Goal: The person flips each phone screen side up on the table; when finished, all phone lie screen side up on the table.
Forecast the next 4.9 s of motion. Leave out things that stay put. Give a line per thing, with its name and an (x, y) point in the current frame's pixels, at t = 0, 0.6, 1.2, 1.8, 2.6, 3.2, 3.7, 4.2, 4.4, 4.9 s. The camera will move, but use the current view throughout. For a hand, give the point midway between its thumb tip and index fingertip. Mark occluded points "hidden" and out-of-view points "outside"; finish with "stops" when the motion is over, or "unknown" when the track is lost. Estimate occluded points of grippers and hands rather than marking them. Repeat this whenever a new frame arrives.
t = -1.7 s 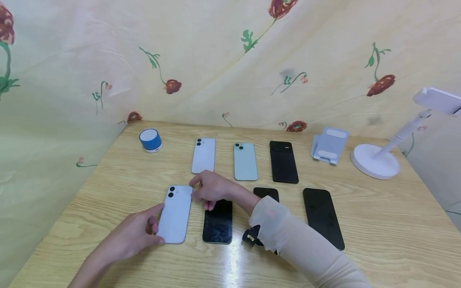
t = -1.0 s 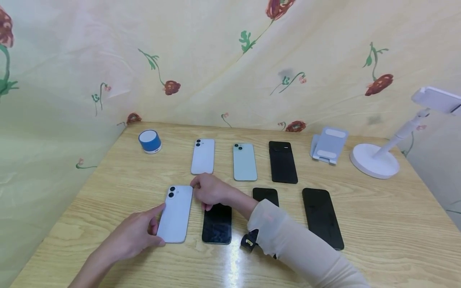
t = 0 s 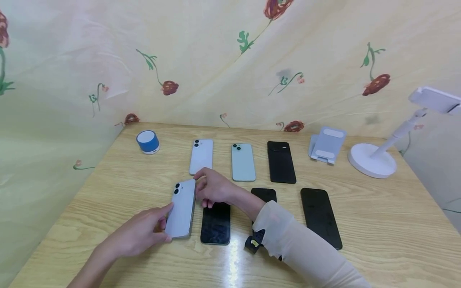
left hand: (180, 221) (192, 210) (190, 199) (180, 199) (170, 206) (172, 208) (175, 209) (182, 197) (196, 191) (238, 180)
right hand: (202, 188) (199, 184) (193, 185) (195, 189) (195, 190) (197, 190) (197, 191) (206, 184) (222, 175) (275, 155)

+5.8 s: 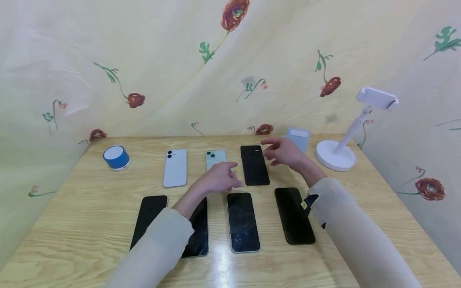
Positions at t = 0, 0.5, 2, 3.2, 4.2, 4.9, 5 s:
left hand: (247, 173) (252, 174) (255, 173) (257, 175) (267, 166) stops
right hand: (270, 148) (265, 149) (273, 150) (272, 154) (272, 159) (269, 162) (268, 163)

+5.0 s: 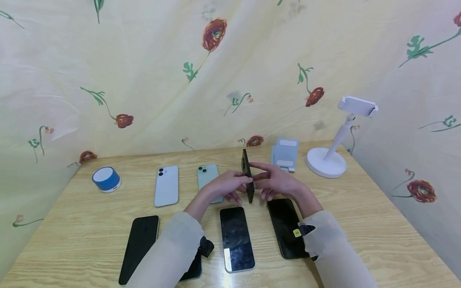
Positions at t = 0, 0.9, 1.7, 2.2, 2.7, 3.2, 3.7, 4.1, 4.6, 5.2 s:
black phone: (248, 175) (245, 176) (244, 178) (245, 179) (248, 181) (250, 181) (250, 181) (250, 181) (246, 185) (246, 185)
left hand: (259, 178) (249, 170) (242, 173) (242, 176) (244, 179) (247, 181) (247, 184) (247, 183) (235, 178) (209, 183)
right hand: (258, 174) (255, 179) (256, 179) (260, 179) (263, 178) (266, 177) (266, 178) (266, 178) (262, 169) (237, 164)

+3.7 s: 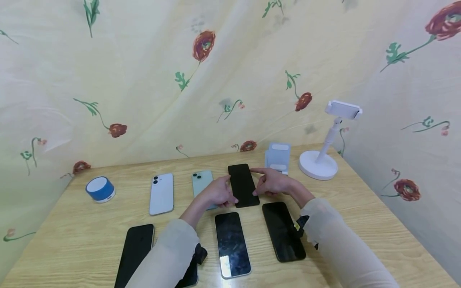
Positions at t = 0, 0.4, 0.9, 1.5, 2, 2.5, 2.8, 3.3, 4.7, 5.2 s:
pale green phone: (202, 182) (202, 182) (202, 182) (202, 182) (202, 182) (202, 182) (202, 182) (196, 190) (193, 186) (192, 186)
left hand: (241, 187) (240, 187) (229, 183) (204, 188) (201, 195) (202, 194) (202, 194) (203, 195) (209, 183) (208, 183)
right hand: (259, 181) (259, 181) (255, 173) (231, 169) (217, 173) (215, 175) (216, 173) (219, 172) (216, 169) (213, 169)

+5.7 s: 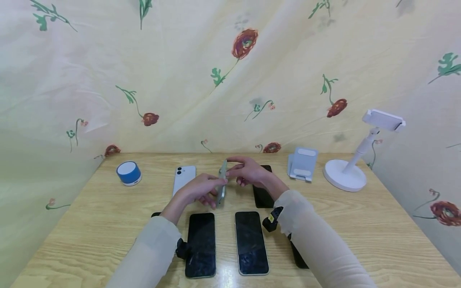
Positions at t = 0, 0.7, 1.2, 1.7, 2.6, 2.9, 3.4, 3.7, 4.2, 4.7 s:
pale green phone: (223, 182) (221, 183) (223, 183) (222, 184) (224, 185) (225, 187) (224, 187) (220, 191) stops
left hand: (233, 182) (230, 173) (227, 175) (222, 176) (223, 186) (223, 188) (223, 188) (217, 187) (191, 185) (183, 190)
right hand: (234, 166) (231, 171) (231, 174) (235, 176) (236, 176) (237, 176) (237, 175) (234, 168) (216, 164) (202, 170)

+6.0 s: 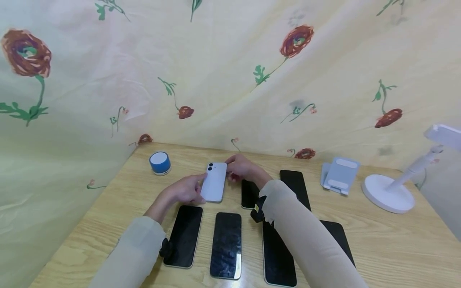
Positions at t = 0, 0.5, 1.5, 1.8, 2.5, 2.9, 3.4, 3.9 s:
left hand: (214, 187) (220, 183) (224, 177) (225, 177) (224, 177) (222, 175) (213, 175) (209, 173)
right hand: (232, 168) (233, 168) (232, 163) (231, 163) (227, 165) (224, 168) (224, 172) (224, 175)

